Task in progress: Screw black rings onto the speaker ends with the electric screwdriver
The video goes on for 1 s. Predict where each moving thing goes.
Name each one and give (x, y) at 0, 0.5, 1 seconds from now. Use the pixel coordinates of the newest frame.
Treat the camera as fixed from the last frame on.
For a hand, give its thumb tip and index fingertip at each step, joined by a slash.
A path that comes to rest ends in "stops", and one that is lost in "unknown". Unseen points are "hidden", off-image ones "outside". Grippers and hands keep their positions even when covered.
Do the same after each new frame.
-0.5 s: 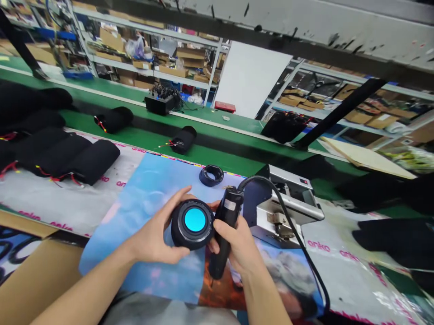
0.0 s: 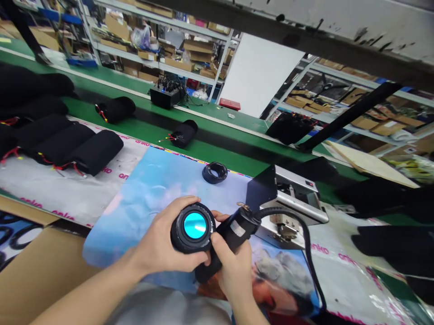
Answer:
black electric screwdriver: (229, 242) (227, 184) (218, 182)
right hand: (209, 232)/(207, 219) (213, 169)/(223, 165) (201, 175)/(209, 168)

